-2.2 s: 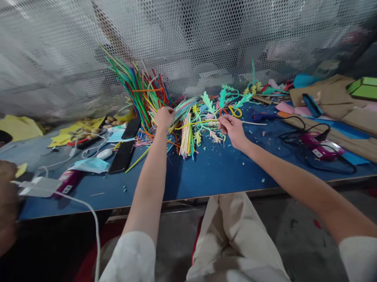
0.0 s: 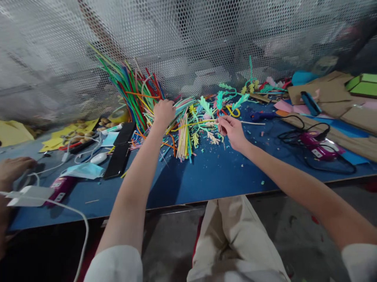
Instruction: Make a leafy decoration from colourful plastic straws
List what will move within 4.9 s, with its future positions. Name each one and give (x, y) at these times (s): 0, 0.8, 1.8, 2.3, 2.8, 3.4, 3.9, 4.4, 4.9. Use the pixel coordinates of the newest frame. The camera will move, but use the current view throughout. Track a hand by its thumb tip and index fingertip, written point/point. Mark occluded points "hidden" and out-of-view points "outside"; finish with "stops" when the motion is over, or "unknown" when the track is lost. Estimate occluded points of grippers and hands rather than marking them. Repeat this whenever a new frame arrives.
sprig of mint-green leaves: (222, 106) (232, 99) (229, 98) (233, 99) (238, 95) (230, 100) (226, 103) stops
long mint-green straw: hidden (149, 51) (202, 116) (205, 124) (169, 105) hidden hidden hidden hidden
left hand: (174, 108)/(176, 107) (161, 71)/(160, 74) (189, 125)/(192, 124) (191, 129)/(194, 128) (162, 112)/(163, 109) (170, 115)/(171, 114) (170, 114)/(170, 117) (174, 117)/(173, 116) (167, 113)/(167, 113)
right hand: (216, 117)/(217, 124) (226, 108)/(224, 116) (220, 118)/(219, 119) (221, 116)/(220, 118) (225, 112)/(226, 114) (220, 115)/(222, 117) (217, 119)/(218, 121) stops

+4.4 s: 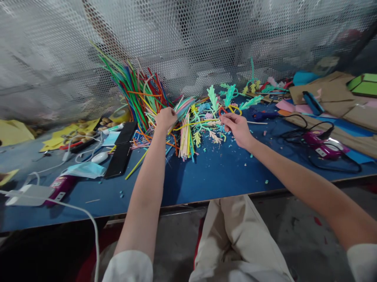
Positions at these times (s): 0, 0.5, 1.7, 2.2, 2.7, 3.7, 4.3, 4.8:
sprig of mint-green leaves: (229, 101) (228, 101) (228, 102) (235, 99) (236, 99) (229, 103) (222, 106) (220, 106)
long pink straw: hidden hidden (138, 58) (174, 94) (203, 121) (181, 129) (186, 124) (179, 129)
left hand: (176, 116)/(175, 115) (170, 112)/(169, 112) (149, 68)/(150, 75) unknown
right hand: (220, 118)/(221, 120) (219, 118)/(221, 120) (221, 118)/(221, 120) (225, 112)/(225, 115) (222, 117)/(223, 120) (216, 122)/(217, 122) (212, 128)/(213, 123) (213, 127)/(213, 118)

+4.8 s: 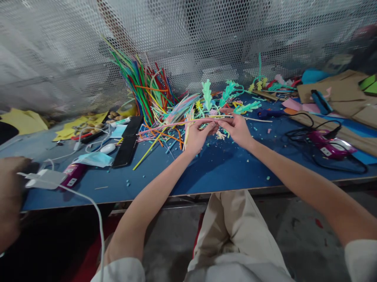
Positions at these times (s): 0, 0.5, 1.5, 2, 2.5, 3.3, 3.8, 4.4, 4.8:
sprig of mint-green leaves: (225, 101) (229, 98) (229, 100) (240, 109) (241, 116) (234, 105) (231, 100) (240, 105) (242, 105)
long pink straw: (184, 123) (188, 116) (189, 116) (176, 125) (170, 102) (170, 108) (182, 108) (167, 121) (170, 118)
left hand: (217, 123)/(215, 123) (215, 121)/(214, 119) (215, 119)/(215, 124) (224, 124)/(221, 128) (223, 127)/(221, 130) (218, 120)/(216, 125) (216, 118)/(213, 123) (221, 122)/(219, 125) (220, 123)/(220, 123)
right hand: (217, 121)/(217, 113) (219, 120)/(221, 119) (219, 123)/(218, 122) (215, 124)/(215, 124) (217, 122)/(219, 121) (216, 122)/(218, 124) (218, 122)/(217, 122) stops

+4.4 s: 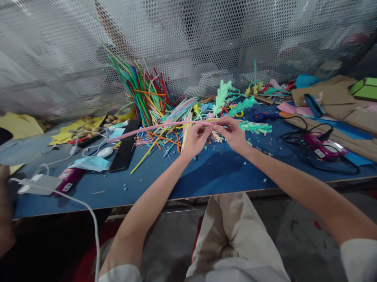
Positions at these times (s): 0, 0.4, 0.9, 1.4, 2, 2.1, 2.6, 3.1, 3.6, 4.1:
sprig of mint-green leaves: (236, 110) (237, 109) (234, 107) (233, 109) (232, 105) (232, 106) (239, 106) (241, 106) (244, 105) (269, 99)
long pink straw: (165, 125) (168, 122) (161, 92) (165, 133) (165, 138) (201, 167) (227, 162) (221, 143) (214, 119) (225, 114)
right hand: (214, 126)/(213, 125) (215, 123)/(215, 124) (216, 123)/(214, 124) (214, 124)/(215, 128) (216, 123)/(216, 126) (215, 124)/(216, 127) (216, 121)/(216, 124) (219, 127)/(210, 122) (220, 129)/(213, 117) (237, 105)/(232, 103)

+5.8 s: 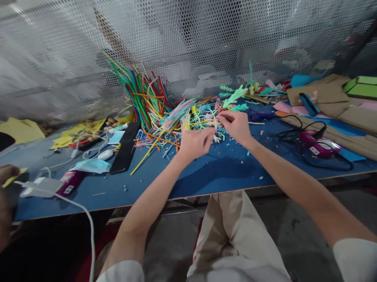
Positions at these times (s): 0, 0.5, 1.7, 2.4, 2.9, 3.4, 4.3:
sprig of mint-green leaves: (233, 100) (228, 104) (235, 109) (239, 107) (232, 110) (238, 109) (236, 107)
long pink straw: (216, 123) (206, 121) (214, 130) (214, 128) (208, 128) (213, 125) (212, 123)
left hand: (211, 132)/(213, 132) (197, 120)/(200, 126) (214, 129)/(212, 136) (217, 133)/(218, 133) (207, 127)/(204, 136) (211, 130)/(212, 132) (206, 128)/(208, 130)
right hand: (217, 117)/(216, 120) (215, 121)/(214, 123) (212, 124)/(210, 124) (216, 118)/(215, 120) (211, 127)/(213, 131) (215, 121)/(216, 126) (215, 120)/(216, 123)

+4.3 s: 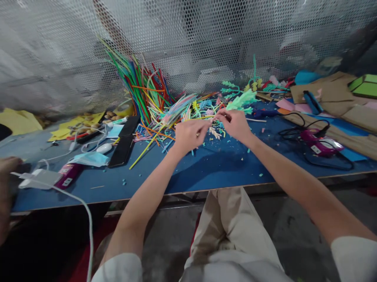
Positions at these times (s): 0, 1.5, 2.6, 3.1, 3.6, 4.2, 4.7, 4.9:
sprig of mint-green leaves: (238, 103) (243, 102) (249, 100) (242, 109) (236, 113) (248, 110) (247, 112) (239, 110)
left hand: (207, 124)/(209, 126) (199, 118)/(202, 123) (206, 129)/(208, 130) (212, 123)/(210, 116) (211, 123)/(211, 120) (215, 124)/(212, 118) (213, 125)/(214, 127) (209, 128)/(208, 131)
right hand: (216, 115)/(216, 119) (219, 115)/(219, 120) (222, 110)/(222, 116) (217, 116)/(216, 120) (212, 120)/(211, 119) (217, 117)/(217, 118) (213, 122)/(215, 122) (211, 128)/(213, 129)

